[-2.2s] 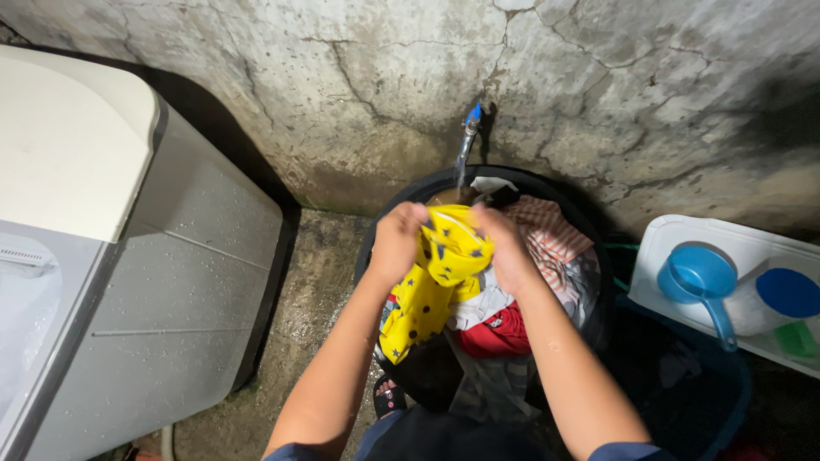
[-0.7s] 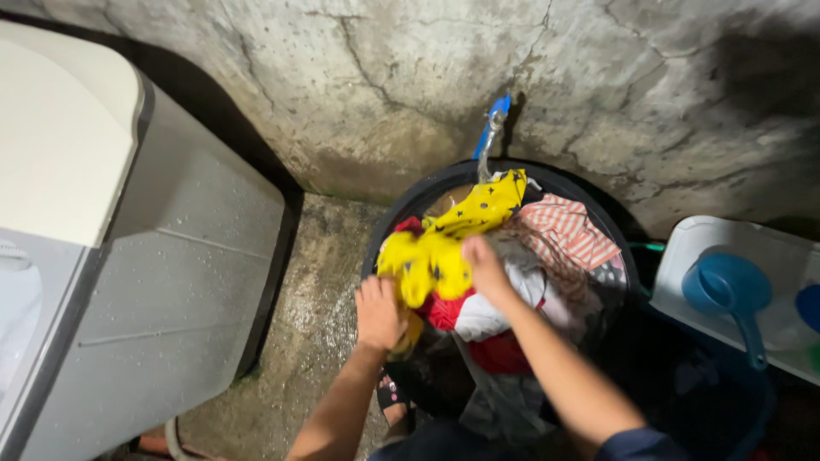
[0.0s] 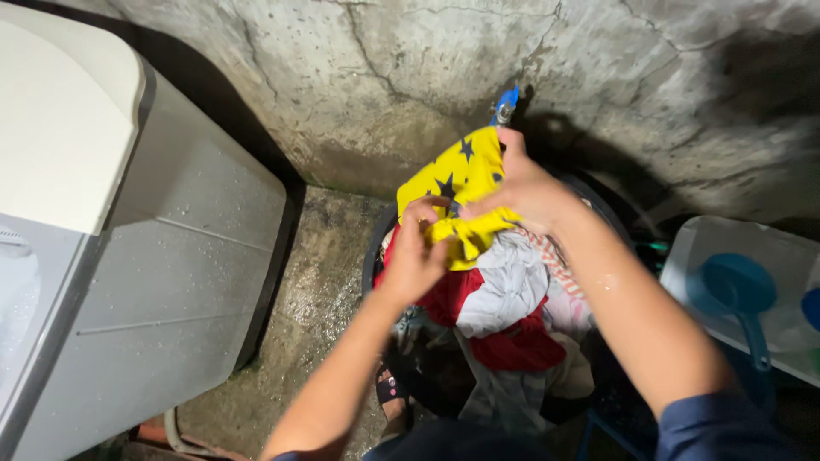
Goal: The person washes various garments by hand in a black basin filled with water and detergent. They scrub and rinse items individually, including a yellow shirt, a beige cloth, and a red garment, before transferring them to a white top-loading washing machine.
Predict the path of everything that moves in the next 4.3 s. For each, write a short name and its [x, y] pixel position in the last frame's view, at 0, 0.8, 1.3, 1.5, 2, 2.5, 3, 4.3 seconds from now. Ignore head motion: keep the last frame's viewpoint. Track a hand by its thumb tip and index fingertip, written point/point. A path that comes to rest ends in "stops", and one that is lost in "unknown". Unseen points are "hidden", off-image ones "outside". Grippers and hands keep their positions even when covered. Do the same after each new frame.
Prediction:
yellow star-print garment: [459, 199] [449, 236] [456, 228] [460, 224] [468, 182] [519, 97] [462, 230] [542, 110]
left hand: [455, 237]/[443, 214] [452, 270]/[432, 234] [460, 255]/[451, 247] [465, 250]/[453, 238] [412, 186]/[420, 144] [484, 88]/[478, 4] [456, 258]/[434, 227] [560, 66]/[579, 13]
right hand: [465, 215]/[479, 137] [462, 257]/[459, 219] [463, 245]/[470, 215] [468, 239]/[472, 211] [532, 154]/[513, 158] [591, 25]/outside [459, 261]/[463, 228] [466, 188]/[472, 168]

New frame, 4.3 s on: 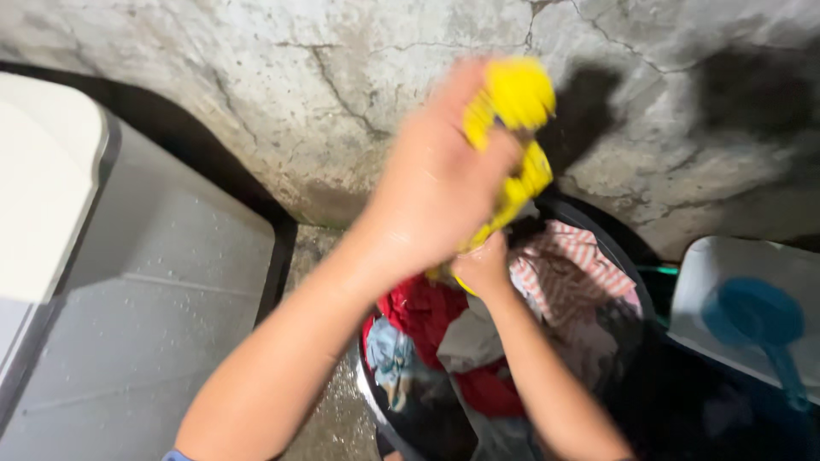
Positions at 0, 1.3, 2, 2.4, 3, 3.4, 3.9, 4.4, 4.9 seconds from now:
yellow star-print garment: [510, 160] [479, 324] [461, 312] [414, 323] [349, 339] outside outside stops
left hand: [509, 132]/[522, 78] [542, 400]/[589, 361] [428, 272]/[439, 275] [490, 295]/[468, 302] [374, 249]/[386, 271] [20, 412]/[64, 391] outside outside outside
right hand: [444, 237]/[449, 217] [537, 300]/[516, 288] [474, 270]/[482, 276] [428, 370]/[434, 366] [346, 355]/[354, 349] [36, 377]/[56, 365] outside/[21, 385] outside outside

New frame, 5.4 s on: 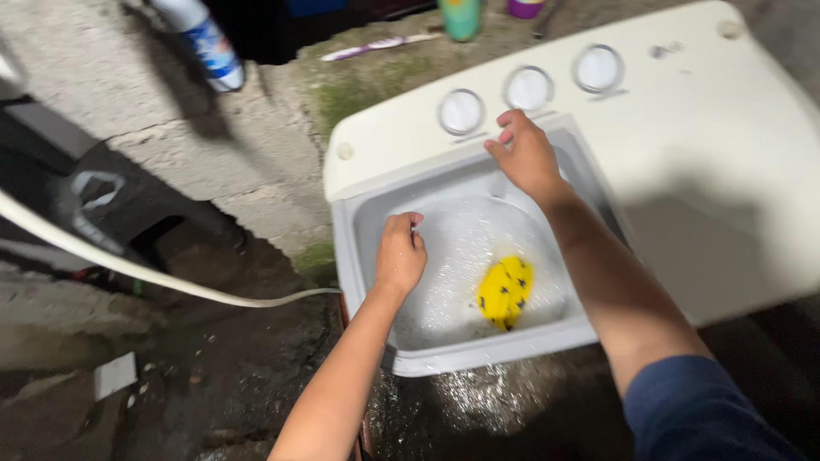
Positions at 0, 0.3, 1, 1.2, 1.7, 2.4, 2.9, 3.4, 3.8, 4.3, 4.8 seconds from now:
left hand: [414, 234]/[418, 218] [577, 286]/[595, 264] outside outside outside outside outside outside outside outside outside
right hand: [487, 145]/[501, 124] [634, 257]/[643, 247] outside outside outside outside outside outside outside outside outside

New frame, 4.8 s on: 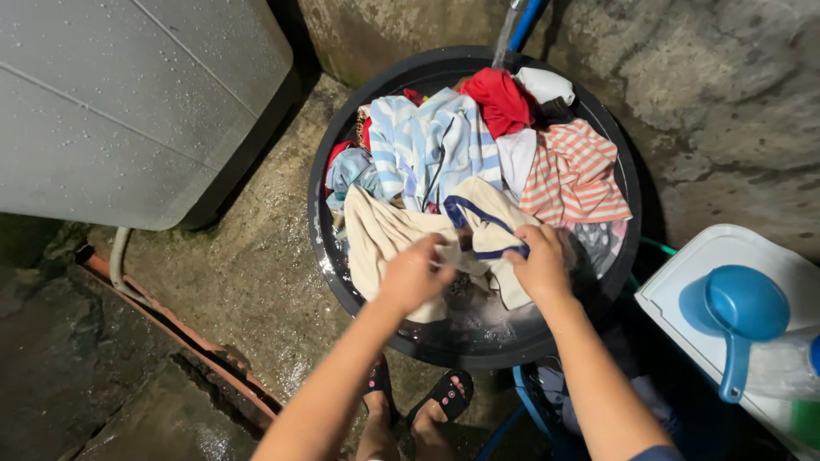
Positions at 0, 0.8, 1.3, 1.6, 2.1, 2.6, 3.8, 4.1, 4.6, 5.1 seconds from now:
cream shirt with navy trim: [442, 246] [425, 257] [418, 254] [442, 272] [547, 199] [465, 240] [461, 245] [450, 255] [461, 255] [459, 256]
left hand: [455, 266]/[446, 247] [378, 180]/[387, 209] [428, 327]/[423, 320] [470, 242]/[498, 200] [513, 166]/[517, 93] [418, 223]/[422, 217] [425, 246]/[432, 245] [401, 225]/[411, 237] [425, 253]/[420, 243] [418, 251]/[426, 254]
right hand: [507, 253]/[519, 234] [512, 255]/[519, 248] [473, 275]/[476, 274] [543, 260]/[529, 256] outside [511, 136]/[530, 127] [443, 266]/[442, 264] [481, 256]/[473, 259] [437, 266]/[438, 267] [448, 274]/[448, 280]

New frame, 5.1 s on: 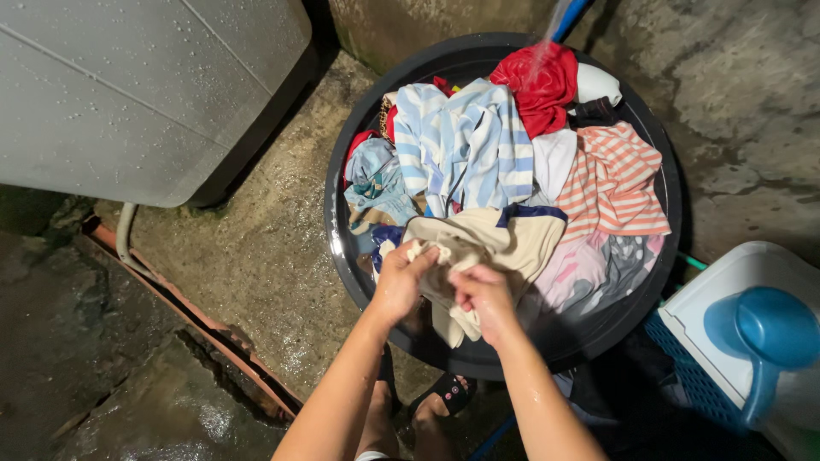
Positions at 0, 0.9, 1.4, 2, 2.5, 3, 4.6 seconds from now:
cream shirt with navy trim: [471, 259] [468, 261] [465, 263] [459, 275] [454, 287] [449, 290] [487, 176]
left hand: [429, 249]/[438, 253] [441, 260]/[424, 252] [433, 262]/[442, 264] [426, 286]/[423, 276] [443, 325]/[405, 251] [434, 309]/[413, 260] outside
right hand: [458, 274]/[458, 280] [459, 274]/[459, 279] [453, 279]/[457, 281] [464, 268]/[473, 235] [473, 330]/[483, 261] [476, 314]/[480, 271] outside

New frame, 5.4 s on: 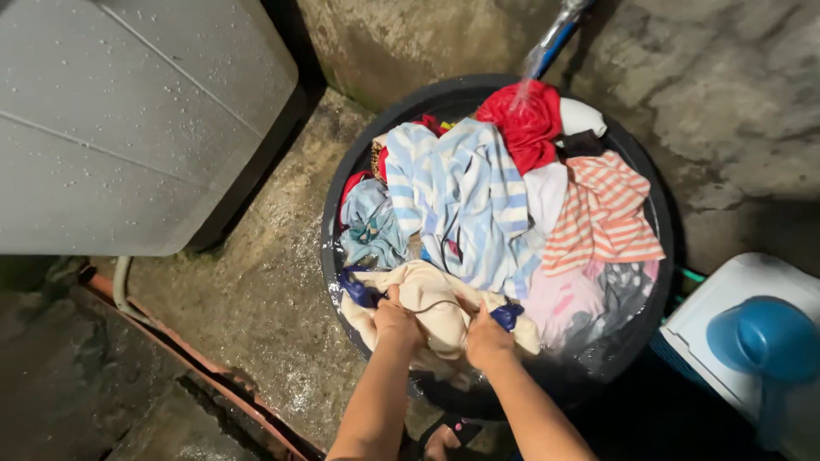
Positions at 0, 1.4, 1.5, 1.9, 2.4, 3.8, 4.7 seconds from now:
cream shirt with navy trim: [438, 310] [532, 154] [492, 145] [461, 256] [542, 327] [497, 282] [427, 293]
right hand: [469, 343]/[474, 319] [431, 283]/[467, 242] [436, 267]/[479, 229] [513, 234]/[504, 194] [629, 299]/[553, 286] [601, 245]/[567, 228] [492, 309]/[474, 280]

